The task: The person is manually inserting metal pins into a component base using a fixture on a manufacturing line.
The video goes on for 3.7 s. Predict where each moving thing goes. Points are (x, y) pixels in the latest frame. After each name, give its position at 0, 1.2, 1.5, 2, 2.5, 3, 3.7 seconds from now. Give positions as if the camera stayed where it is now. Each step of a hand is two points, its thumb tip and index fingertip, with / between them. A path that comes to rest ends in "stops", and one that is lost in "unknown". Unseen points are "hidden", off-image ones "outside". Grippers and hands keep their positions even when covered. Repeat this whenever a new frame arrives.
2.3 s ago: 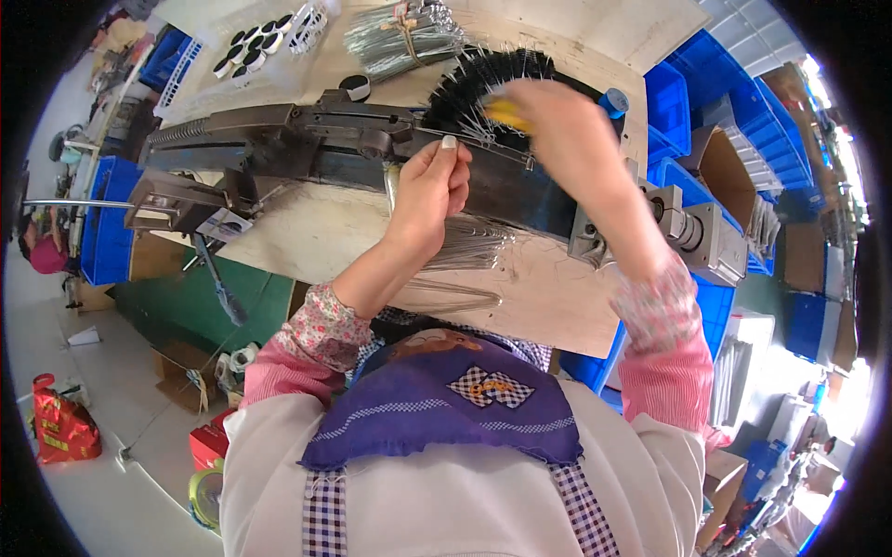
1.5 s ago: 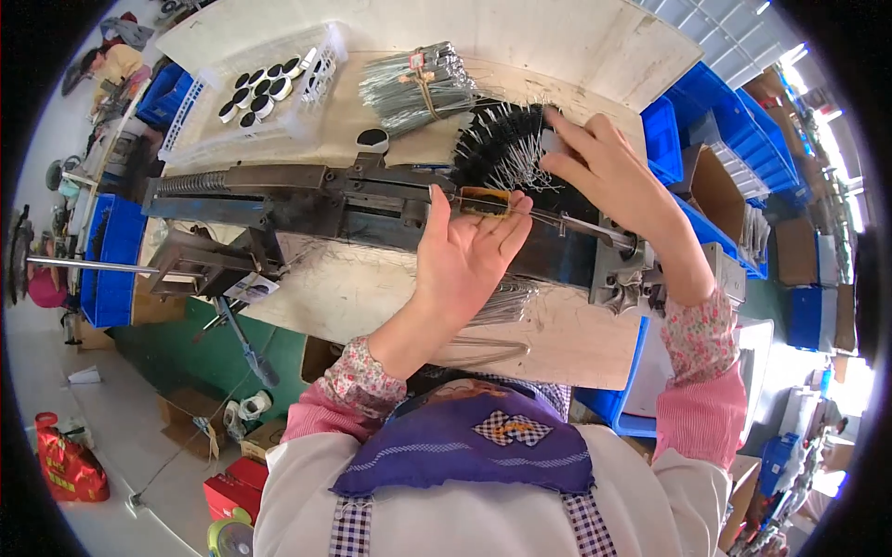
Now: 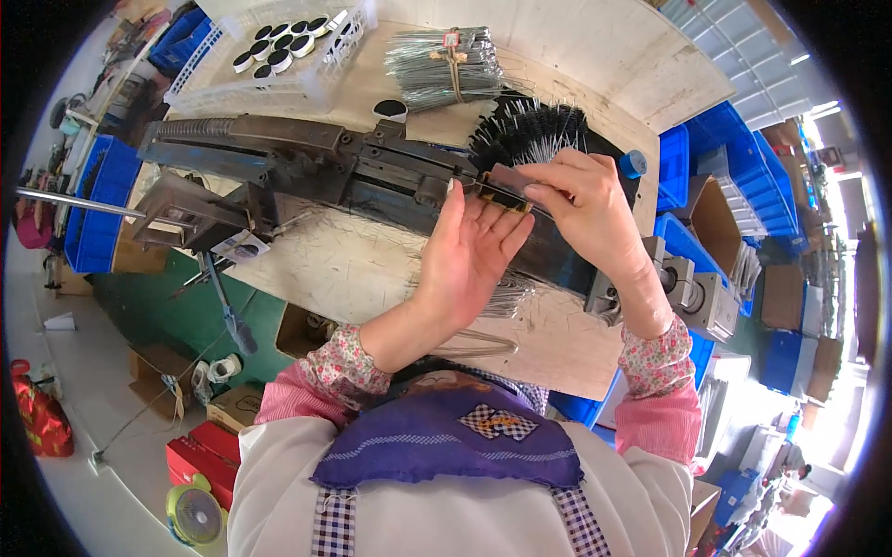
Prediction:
yellow bristle holder: (505, 196) (517, 245) (520, 257) (568, 244) (601, 212) (647, 247) (650, 269)
flat metal scraper: (511, 181) (527, 259) (546, 251) (598, 250) (646, 249) (688, 249) (693, 270)
blue-handled lever: (240, 333) (240, 333) (240, 333) (240, 333) (240, 333) (211, 324) (248, 324)
left hand: (450, 178)/(508, 186) (494, 235)/(519, 223) (495, 226)/(523, 204) (502, 191)/(527, 198) (310, 353)/(281, 344) (211, 322)/(172, 305) (294, 224)/(307, 230)
right hand: (537, 188)/(528, 175) (539, 267)/(537, 238) (545, 266)/(554, 244) (573, 265)/(593, 254) (610, 228)/(622, 220) (651, 224)/(643, 220) (664, 243)/(656, 250)

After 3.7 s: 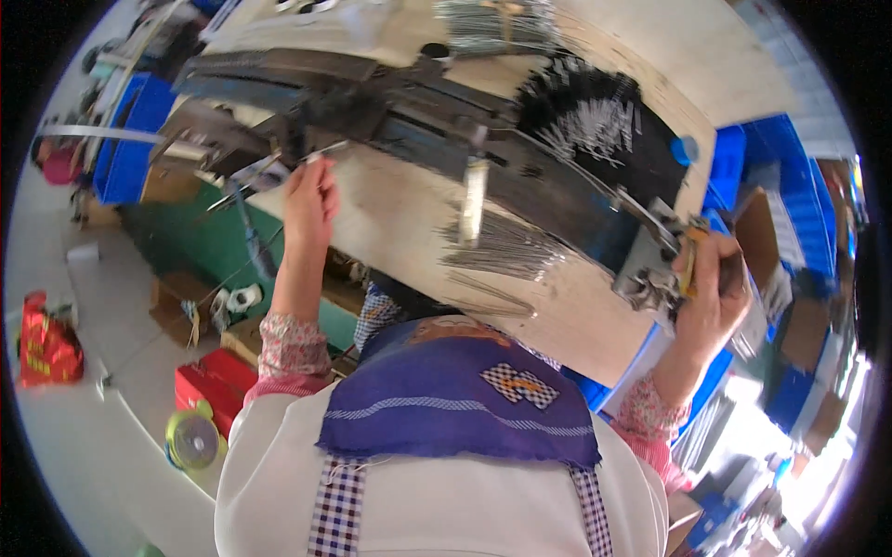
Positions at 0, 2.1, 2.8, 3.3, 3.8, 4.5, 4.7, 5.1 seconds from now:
yellow bristle holder: (687, 262) (545, 145) (545, 142) (540, 136) (536, 129) (564, 194) stops
flat metal scraper: (730, 274) (568, 144) (547, 126) (535, 135) (550, 227) (556, 302) (556, 317) (585, 290)
left hand: (322, 157)/(336, 164) (476, 127)/(550, 144) (483, 116)/(554, 138) (475, 119)/(548, 140) (473, 108)/(540, 136) (526, 236)/(568, 233) (371, 235)/(324, 187) (254, 244)/(207, 233)
right hand: (706, 238)/(696, 243) (589, 153)/(579, 139) (575, 142)/(565, 129) (565, 144)/(563, 131) (565, 172)/(567, 133) (533, 317)/(534, 305) (536, 324)/(542, 317) (609, 289)/(619, 274)

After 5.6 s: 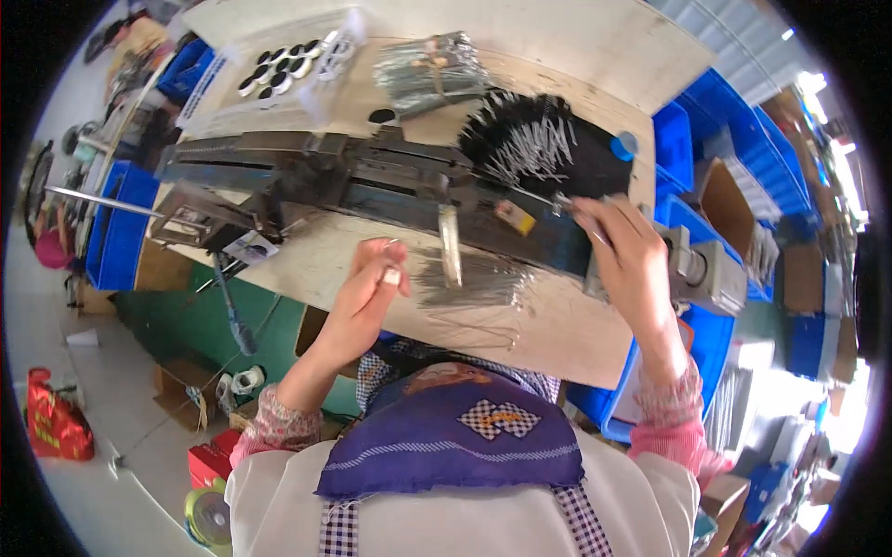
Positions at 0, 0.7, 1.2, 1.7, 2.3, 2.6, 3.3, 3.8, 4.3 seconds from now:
yellow bristle holder: (514, 217) (514, 217) (514, 217) (514, 217) (521, 208) (538, 226) (664, 238) (570, 152) (501, 178)
flat metal scraper: (591, 226) (600, 100) (525, 180) (475, 165) (530, 209) (570, 213) (699, 235) (613, 176) (527, 136)
pale metal clamp lever: (450, 245) (450, 245) (450, 245) (379, 200) (436, 234) stops
blue-handled lever: (241, 336) (241, 336) (241, 336) (241, 336) (241, 336) (230, 276) (264, 315) stops
bent wire pin: hidden (485, 269) hidden hidden (514, 183) stops
left hand: (405, 266)/(411, 273) (477, 284)/(478, 294) (481, 177)/(484, 178) (448, 207)/(465, 231) (284, 236)/(308, 244) (247, 292)/(237, 283) (333, 206)/(351, 209) (499, 180)/(510, 200) (483, 177)/(513, 200)
right hand: (591, 228)/(582, 203) (582, 115)/(596, 131) (523, 189)/(523, 175) (468, 173)/(475, 160) (518, 220)/(535, 197) (541, 229)/(545, 213) (669, 209)/(652, 216) (589, 148)/(580, 131) (514, 161)/(504, 156)

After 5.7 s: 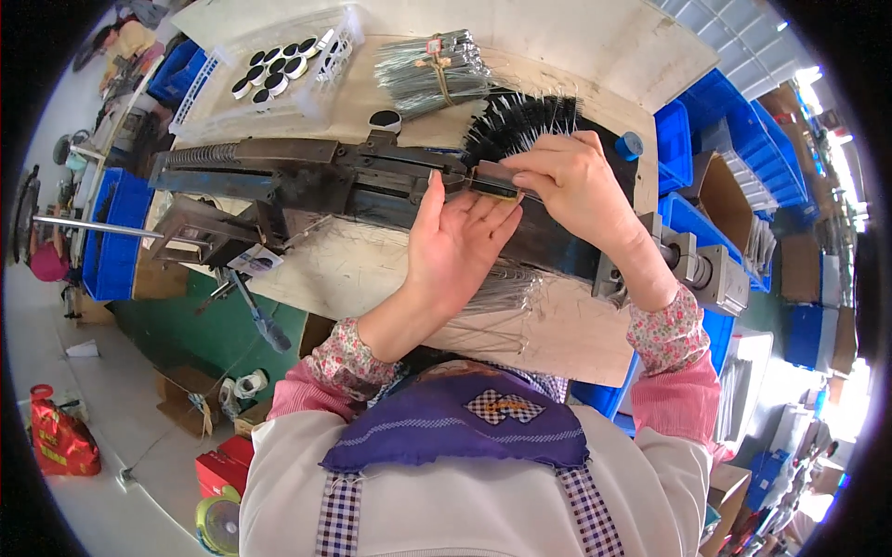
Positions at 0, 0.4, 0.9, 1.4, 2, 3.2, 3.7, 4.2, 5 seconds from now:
yellow bristle holder: (495, 187) (483, 176) (485, 176) (524, 229) (541, 229) (541, 229) (541, 229) (541, 229) (552, 219)
flat metal scraper: (498, 174) (478, 191) (507, 288) (522, 348) (578, 331) (580, 165) (543, 208) (493, 173) hidden
blue-handled lever: (272, 333) (272, 333) (272, 333) (272, 333) (209, 347) (260, 340) stops
left hand: (431, 172)/(502, 178) (431, 174)/(501, 182) (427, 163)/(496, 176) (512, 227)/(525, 222) (219, 343)/(183, 337) (362, 274)/(382, 286) (511, 214)/(509, 211) (396, 215)/(418, 240) (295, 228)/(317, 238)
right hand: (520, 178)/(511, 170) (514, 197)/(502, 185) (524, 212)/(505, 166) (525, 352)/(526, 335) (550, 341)/(559, 334) (572, 181)/(579, 171) (539, 213)/(548, 199) (477, 181)/(480, 168) (557, 217)/(564, 201)

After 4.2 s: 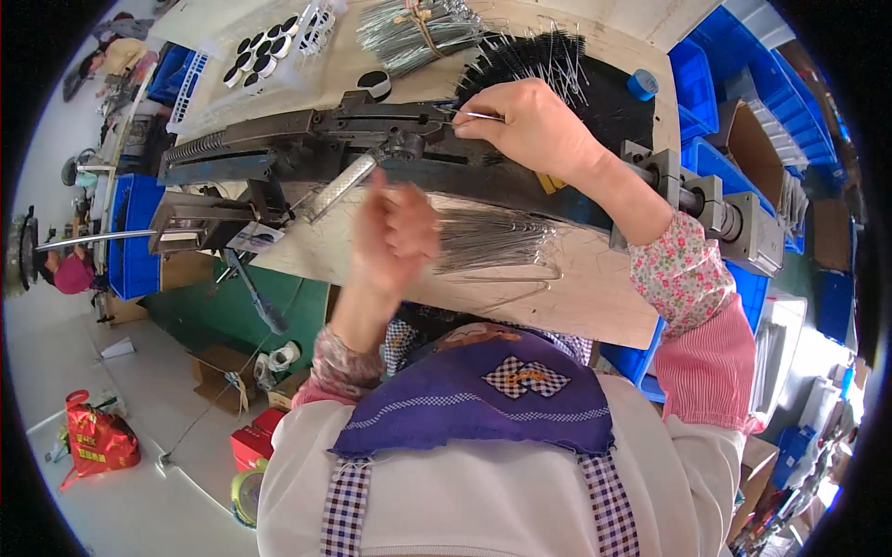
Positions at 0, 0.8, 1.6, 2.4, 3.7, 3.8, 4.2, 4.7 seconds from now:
yellow bristle holder: (551, 181) (564, 165) (553, 96) (489, 130) (484, 134) (477, 129) (482, 130) (487, 126)
flat metal scraper: (481, 118) hidden hidden hidden (475, 124) (520, 122) (524, 229) (543, 128)
left hand: (381, 174)/(401, 196) (296, 200)/(318, 206) (489, 134)/(506, 152) (430, 117)/(516, 123) (398, 129)/(473, 132) (393, 130)/(464, 136) (407, 122)/(443, 154) (400, 122)/(480, 121)
right hand: (463, 128)/(467, 115) (568, 163)/(575, 145) (567, 112)/(553, 92) (544, 108)/(524, 86) (522, 127)/(497, 114) (539, 154)/(522, 138) (471, 265)/(485, 262) (554, 159)/(559, 132)

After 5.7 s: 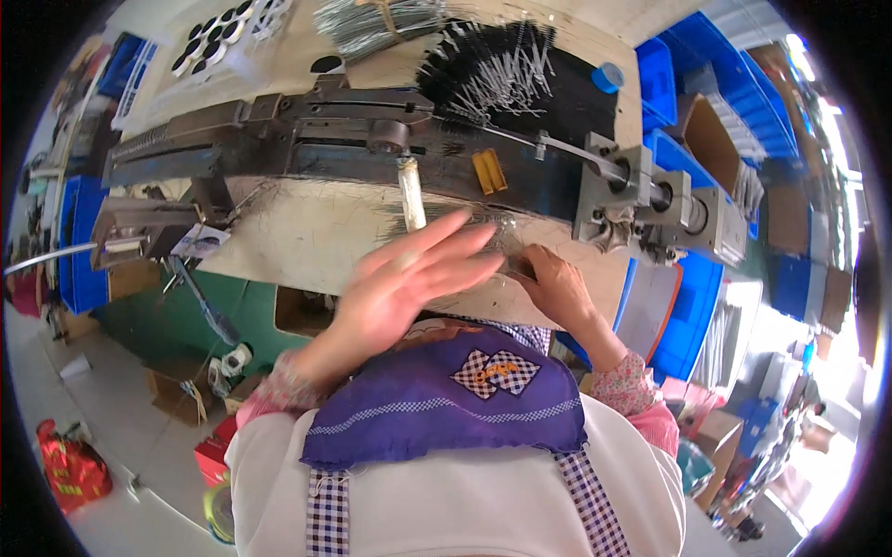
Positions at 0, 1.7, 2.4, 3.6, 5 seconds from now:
yellow bristle holder: (489, 171) (489, 171) (489, 171) (507, 168) (470, 117)
flat metal scraper: (520, 265) (500, 189) (502, 122) hidden (504, 80)
pale metal clamp lever: (411, 195) (295, 177) (390, 193) stops
black twisted-wire brush: (471, 125) (457, 142) hidden hidden hidden
left hand: (406, 253)/(429, 209) (228, 205)/(230, 223) (464, 135)/(455, 134) (242, 205)/(264, 206) (436, 108)/(493, 122)
right hand: (521, 275)/(528, 259) (534, 167)/(524, 150) (498, 138)/(499, 124) (507, 162)/(524, 152) (481, 105)/(469, 104)

